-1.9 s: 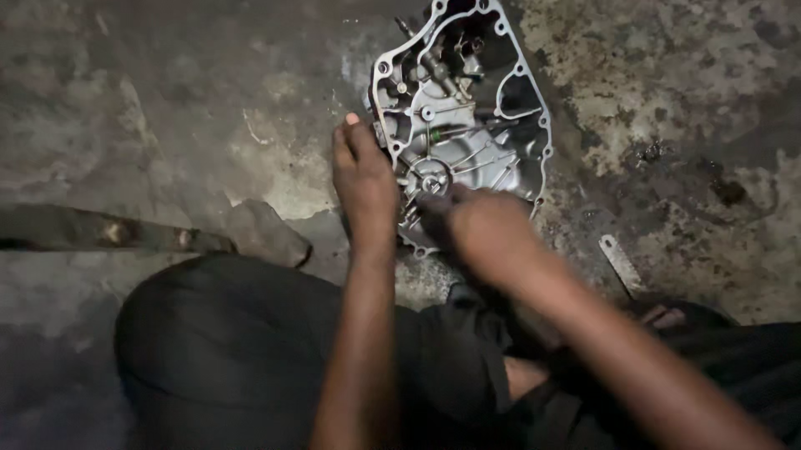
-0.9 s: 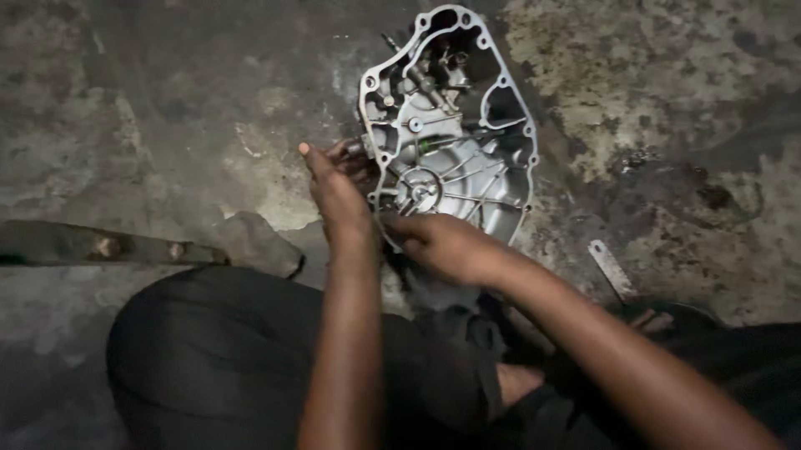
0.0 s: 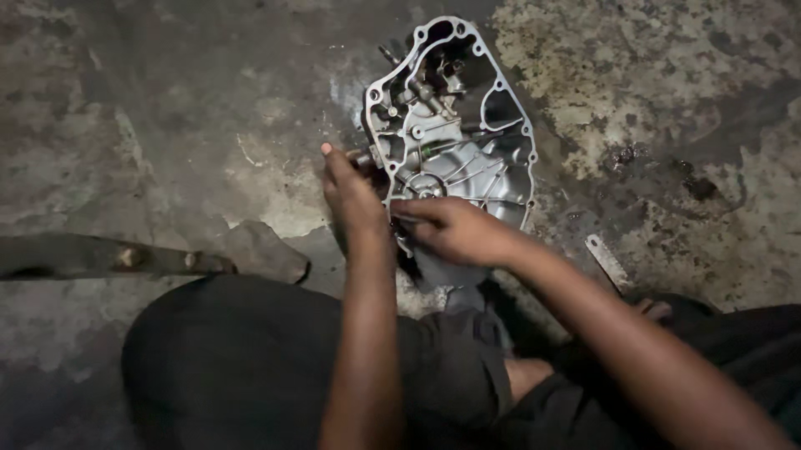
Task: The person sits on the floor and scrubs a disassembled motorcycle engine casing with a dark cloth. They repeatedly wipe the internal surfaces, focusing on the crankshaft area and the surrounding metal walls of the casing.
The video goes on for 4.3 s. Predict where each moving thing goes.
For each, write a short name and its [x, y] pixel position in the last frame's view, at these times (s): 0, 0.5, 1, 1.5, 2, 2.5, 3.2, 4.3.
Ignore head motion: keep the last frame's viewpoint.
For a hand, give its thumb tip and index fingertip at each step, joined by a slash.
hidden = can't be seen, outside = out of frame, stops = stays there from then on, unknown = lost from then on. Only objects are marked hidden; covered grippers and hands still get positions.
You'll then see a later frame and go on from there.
dark grey cloth: [443, 267] [448, 263] [440, 268] [432, 273] [466, 204] [506, 165] [611, 101] [579, 202]
silver motorcycle engine casing: [448, 148] [451, 145] [448, 143] [442, 144] [437, 142] [417, 149] [452, 135] [452, 135]
left hand: [319, 143]/[358, 143] [324, 145]/[359, 146] [331, 142]/[363, 145] [315, 144]/[352, 145] [302, 148]/[332, 153] [270, 149]/[298, 145] [370, 114]/[369, 83] [476, 156]/[463, 156]
right hand: [415, 233]/[390, 203] [423, 232]/[390, 208] [412, 230]/[398, 212] [420, 232]/[380, 206] [477, 139]/[466, 137] [511, 115]/[512, 130] outside/[679, 9] [619, 182]/[583, 190]

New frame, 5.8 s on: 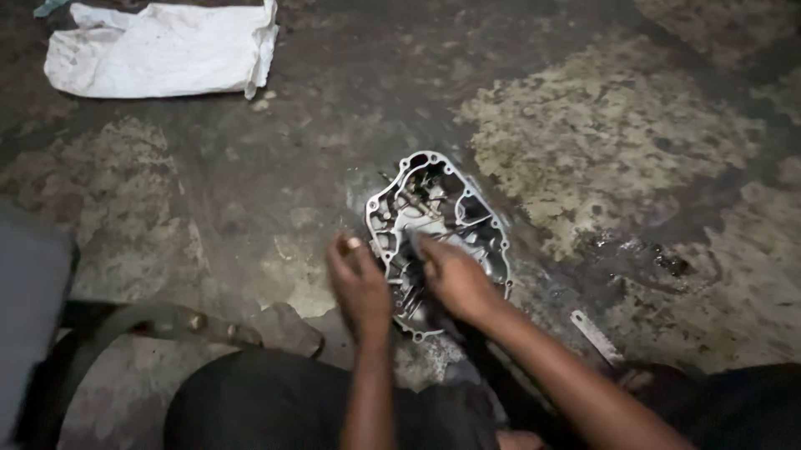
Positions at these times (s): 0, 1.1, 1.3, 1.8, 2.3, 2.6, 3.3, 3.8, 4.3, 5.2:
dark grey cloth: [438, 295] [446, 302] [456, 298] [454, 310] [443, 308] [468, 303] [443, 316] [452, 318] [444, 317] [447, 343]
left hand: [359, 241]/[345, 235] [369, 242]/[356, 238] [371, 241]/[362, 240] [376, 242]/[364, 242] [380, 242]/[368, 241] [355, 238]/[357, 241] [342, 246]/[362, 244] stops
right hand: [427, 265]/[414, 235] [423, 252]/[422, 225] [424, 247]/[420, 215] [429, 258]/[426, 220] [424, 262]/[429, 226] [452, 262]/[438, 238] [422, 282]/[406, 247] [425, 269]/[417, 247] [425, 274]/[415, 249] [406, 314]/[406, 286]

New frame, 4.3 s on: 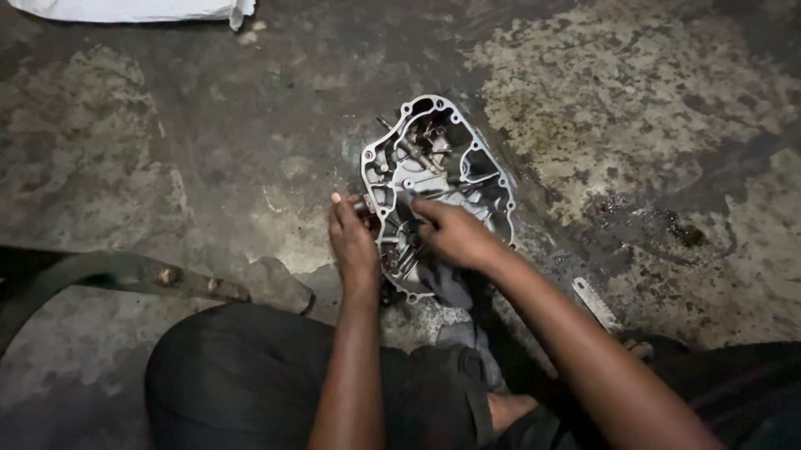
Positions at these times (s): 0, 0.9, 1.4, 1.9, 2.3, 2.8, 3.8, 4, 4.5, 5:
dark grey cloth: [442, 274] [444, 301] [462, 286] [459, 264] [440, 292] [442, 286] [434, 280] [442, 289] [502, 259] [481, 280]
right hand: [424, 229]/[414, 202] [402, 270]/[403, 241] [416, 254]/[405, 224] [438, 215]/[433, 212] [422, 251]/[414, 238] [426, 254]/[412, 231] [412, 234]/[404, 226] [427, 244]/[424, 225] [480, 209]/[468, 203] [448, 234]/[438, 224]

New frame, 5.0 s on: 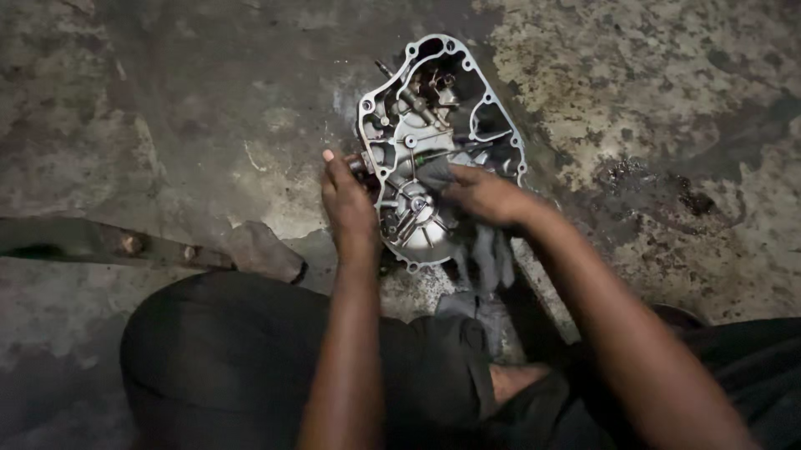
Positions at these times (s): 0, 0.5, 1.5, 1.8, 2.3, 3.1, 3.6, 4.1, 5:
dark grey cloth: [481, 244] [483, 245] [455, 245] [474, 238] [466, 234] [473, 216] [475, 193] [544, 195] [489, 234]
right hand: [448, 195]/[436, 183] [448, 191]/[448, 173] [426, 203]/[414, 174] [435, 203]/[419, 187] [440, 192]/[430, 177] [469, 145]/[464, 148] [529, 125]/[513, 145] [564, 200]/[508, 179] [483, 218]/[470, 207]

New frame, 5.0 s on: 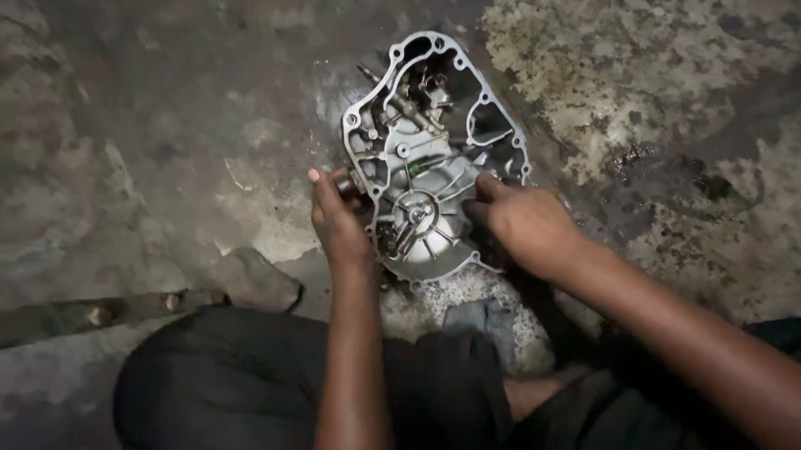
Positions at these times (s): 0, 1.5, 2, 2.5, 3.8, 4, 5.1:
dark grey cloth: [491, 240] [486, 248] [474, 249] [475, 251] [474, 251] [479, 247] [455, 250]
right hand: [483, 224]/[468, 212] [485, 244]/[464, 228] [488, 249]/[458, 242] [471, 238]/[442, 236] [485, 243]/[449, 230] [489, 251]/[460, 232] [456, 269]/[426, 239]

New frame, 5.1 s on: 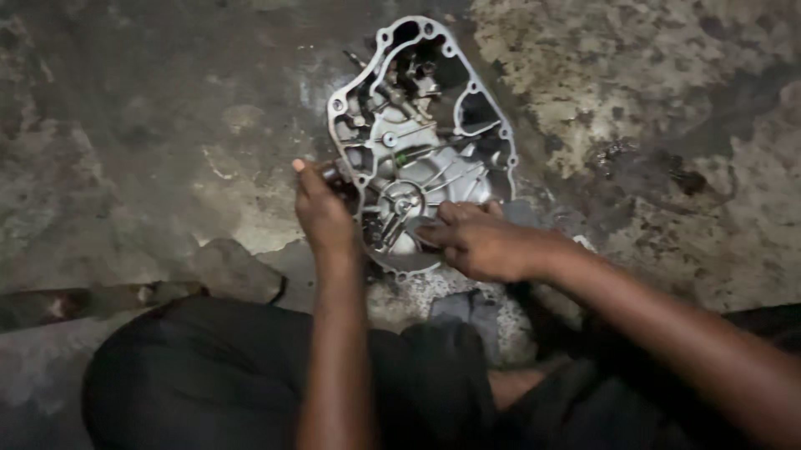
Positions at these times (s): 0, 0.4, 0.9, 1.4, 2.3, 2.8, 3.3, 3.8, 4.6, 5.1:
dark grey cloth: [436, 238] [523, 233] [485, 240] [436, 237] [490, 227] [476, 250] [505, 231] [508, 228] [512, 237] [471, 256]
left hand: [293, 165]/[335, 162] [291, 162]/[333, 156] [290, 160]/[328, 158] [289, 160]/[331, 160] [299, 160]/[338, 161] [296, 164]/[320, 157] [294, 166]/[313, 161] [296, 164]/[324, 161] [297, 165]/[329, 156] [297, 167]/[328, 163]
right hand: [436, 256]/[406, 226] [421, 255]/[417, 226] [450, 227]/[453, 225] [442, 245]/[417, 233] [476, 207]/[441, 187] [456, 245]/[443, 236] [438, 257]/[430, 250] [435, 229]/[424, 214] [428, 248]/[414, 238] [431, 222]/[412, 184]

